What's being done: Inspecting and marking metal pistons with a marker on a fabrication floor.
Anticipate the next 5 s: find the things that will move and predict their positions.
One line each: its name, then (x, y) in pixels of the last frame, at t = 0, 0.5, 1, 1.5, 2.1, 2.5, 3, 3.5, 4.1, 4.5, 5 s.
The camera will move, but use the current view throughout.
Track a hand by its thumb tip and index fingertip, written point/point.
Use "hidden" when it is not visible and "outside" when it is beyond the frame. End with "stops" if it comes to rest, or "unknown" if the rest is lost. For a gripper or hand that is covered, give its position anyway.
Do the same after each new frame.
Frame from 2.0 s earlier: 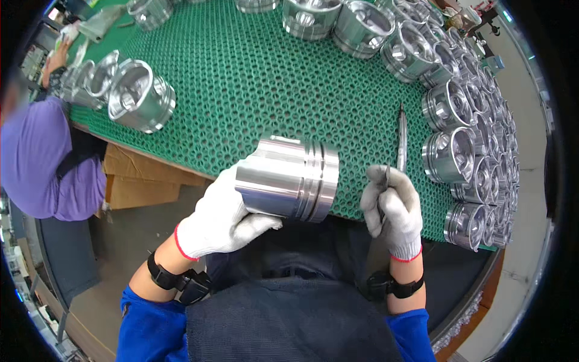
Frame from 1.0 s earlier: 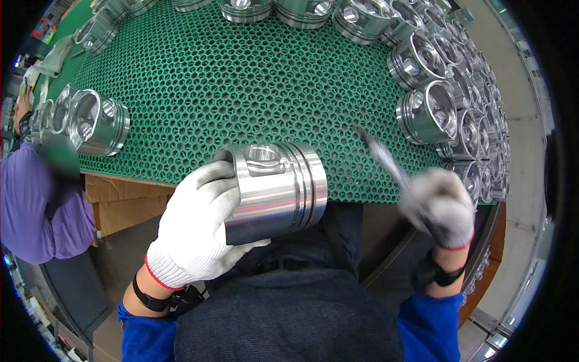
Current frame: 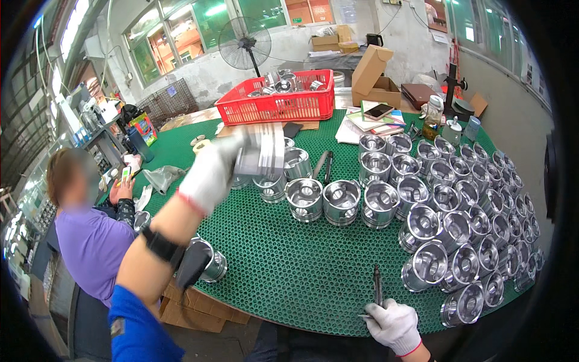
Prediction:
black marker pen: (378, 290) (379, 287) (377, 293) (378, 292) (387, 301) (383, 305) (376, 283) (369, 284) stops
small metal scraper: (365, 316) (368, 316) (363, 323) (366, 320) (368, 312) (370, 307) (371, 301) (372, 321) (359, 322) (374, 323) (387, 300)
silver metal piston: (305, 199) (305, 199) (305, 199) (292, 219) (289, 307) (291, 302) (286, 298) (278, 297) (282, 294) (274, 270) (265, 312)
left hand: (251, 151)/(262, 153) (320, 324)/(327, 311) (310, 292)/(313, 280) (295, 243)/(289, 228) (292, 332)/(291, 316) (293, 334)/(291, 314) (290, 332)/(288, 313) (249, 331)/(234, 301) (290, 326)/(292, 304) (275, 303)/(276, 273) (270, 337)/(268, 317)
right hand: (366, 320)/(369, 311) (371, 319)/(370, 307) (370, 324)/(368, 310) (371, 322)/(369, 309) (383, 333)/(378, 310) (373, 333)/(382, 314) (388, 305)/(368, 289) (374, 327)/(365, 313) (363, 328)/(353, 317) (377, 329)/(367, 318) (389, 308)/(384, 292)

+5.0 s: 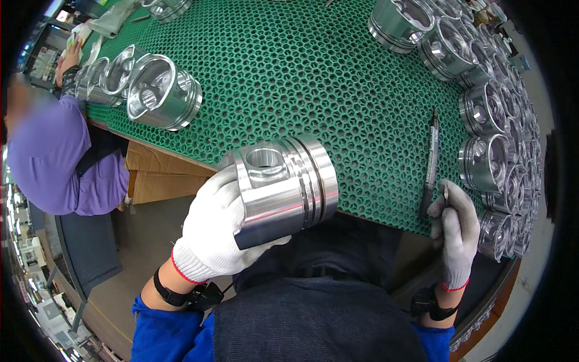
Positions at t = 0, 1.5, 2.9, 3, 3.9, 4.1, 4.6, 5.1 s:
black marker pen: (432, 163) (428, 182) (435, 178) (435, 176) (447, 170) (445, 172) (452, 175) (448, 171)
small metal scraper: (445, 195) (409, 213) (414, 216) (415, 214) hidden hidden hidden hidden
silver metal piston: (280, 190) (296, 66) hidden hidden hidden hidden hidden hidden
silver metal piston: (401, 24) (401, 24) (395, 27) (391, 31) (308, 165) (307, 147) (316, 173) (308, 170)
left hand: (287, 234)/(284, 198) (313, 12)/(310, 27) (376, 29)/(381, 23) (366, 41)/(371, 37) (310, 215)/(297, 180) (308, 198)/(304, 172) (298, 212)/(310, 187) (303, 227)/(301, 206)
right hand: (447, 209)/(442, 182) (415, 216)/(418, 205) (419, 217)/(421, 198) (420, 215)/(422, 196) (430, 204)/(432, 188) (429, 205)/(429, 190) (436, 219)/(438, 193) (432, 224)/(435, 190)

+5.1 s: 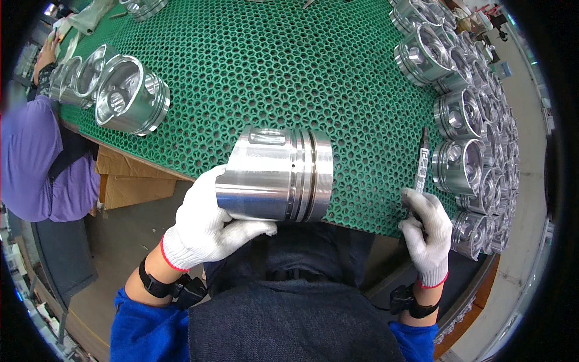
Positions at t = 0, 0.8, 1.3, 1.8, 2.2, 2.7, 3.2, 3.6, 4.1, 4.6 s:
black marker pen: (421, 175) (419, 152) (419, 141) (399, 141) stops
small metal scraper: hidden hidden hidden hidden hidden hidden hidden (329, 200) (410, 185) (413, 184)
silver metal piston: (276, 175) (269, 159) (281, 171) (257, 150) (268, 150) (263, 168) (278, 137) (274, 154) (279, 158) (147, 34)
left hand: (272, 233)/(269, 211) (266, 197)/(268, 185) (212, 148)/(270, 136) (271, 192)/(256, 171) (284, 188)/(279, 176) (285, 234)/(255, 204) (289, 195)/(281, 164) (305, 229)/(303, 194) (270, 259)/(279, 203) (148, 28)/(139, 24)
right hand: (405, 226)/(407, 193) (404, 195)/(405, 167) (417, 178)/(419, 148) (381, 220)/(366, 187) (343, 187)/(333, 158) (380, 210)/(345, 206) (385, 183)/(376, 144) (351, 209)/(335, 190) (415, 194)/(401, 177) (417, 195)/(401, 176)

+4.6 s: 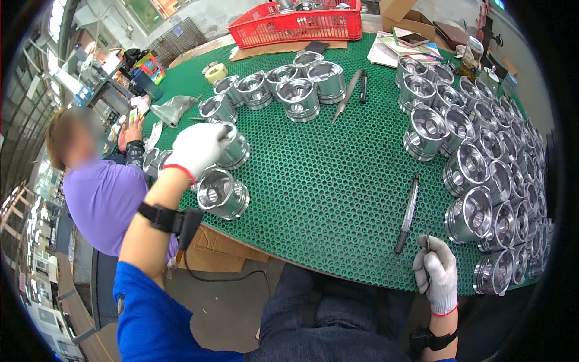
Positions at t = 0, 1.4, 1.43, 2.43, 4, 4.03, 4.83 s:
small metal scraper: (427, 245) (433, 245) (430, 246) (414, 223) (338, 246) (338, 250) (408, 260)
silver metal piston: (299, 100) (331, 266) (331, 266) (327, 230) (309, 233) (307, 236) (311, 230)
left hand: (230, 144)/(223, 139) (318, 293)/(323, 271) (317, 293)/(322, 271) (321, 256)/(325, 244) (315, 264)/(313, 249) (315, 276)/(315, 260) (312, 276)/(308, 250)
right hand: (428, 253)/(420, 241) (431, 254)/(428, 236) (429, 254)/(426, 236) (417, 236)/(414, 214) (359, 259)/(347, 239) (358, 264)/(348, 245) (425, 242)/(405, 212)

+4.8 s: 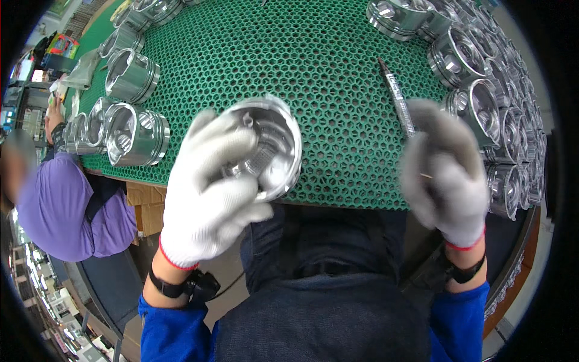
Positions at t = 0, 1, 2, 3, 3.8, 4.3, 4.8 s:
black marker pen: (399, 104) (399, 104) (399, 104) (399, 104) (420, 205) (436, 129) (422, 127)
small metal scraper: (426, 176) (364, 166) hidden (417, 155) hidden hidden (403, 159)
silver metal piston: (256, 148) (281, 161) (169, 71) stops
silver metal piston: (474, 112) (474, 112) (358, 145) (265, 177) (290, 176) (304, 167) hidden
left hand: (276, 221)/(258, 182) (285, 274)/(231, 174) (308, 230)/(318, 203) (286, 224)/(274, 187) (287, 226)/(273, 179) (307, 226)/(285, 200) unknown
right hand: (454, 146)/(402, 99) (378, 178)/(356, 163) (378, 193)/(376, 170) (422, 161)/(406, 144) (465, 249)/(421, 232) (420, 164)/(425, 155) (403, 165)/(412, 157)

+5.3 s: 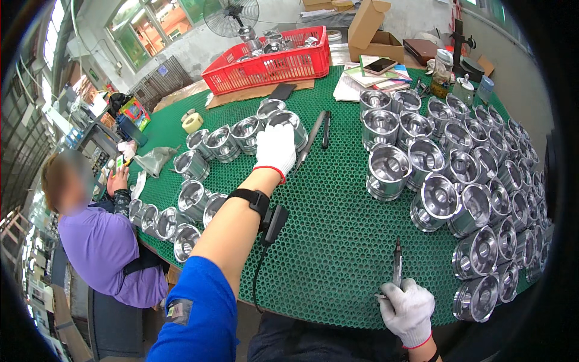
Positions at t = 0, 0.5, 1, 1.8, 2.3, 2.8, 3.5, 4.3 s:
black marker pen: (398, 270) (400, 261) (404, 265) (420, 308) (389, 299) (392, 283) (393, 289) (399, 278)
small metal scraper: (382, 297) (388, 294) (393, 291) (436, 338) (419, 311) (379, 306) (377, 311) (383, 301)
silver metal piston: (288, 130) (321, 279) (277, 289) (302, 316) (294, 303) (255, 61) hidden hidden
silver metal piston: (247, 135) (247, 135) (247, 135) (247, 135) (247, 135) (247, 135) (250, 134) (312, 315)
left hand: (293, 142)/(287, 128) (297, 312)/(308, 303) (284, 318)/(279, 286) (290, 340)/(292, 317) (291, 334)/(294, 313) (229, 85)/(250, 81) (261, 138)/(254, 135) (298, 342)/(304, 332)
right hand: (382, 300)/(386, 292) (384, 288)/(388, 281) (391, 292)/(391, 283) (393, 351)/(425, 295) (368, 324)/(380, 294) (392, 304)/(380, 291) (384, 309)/(377, 290) (394, 301)/(383, 281)

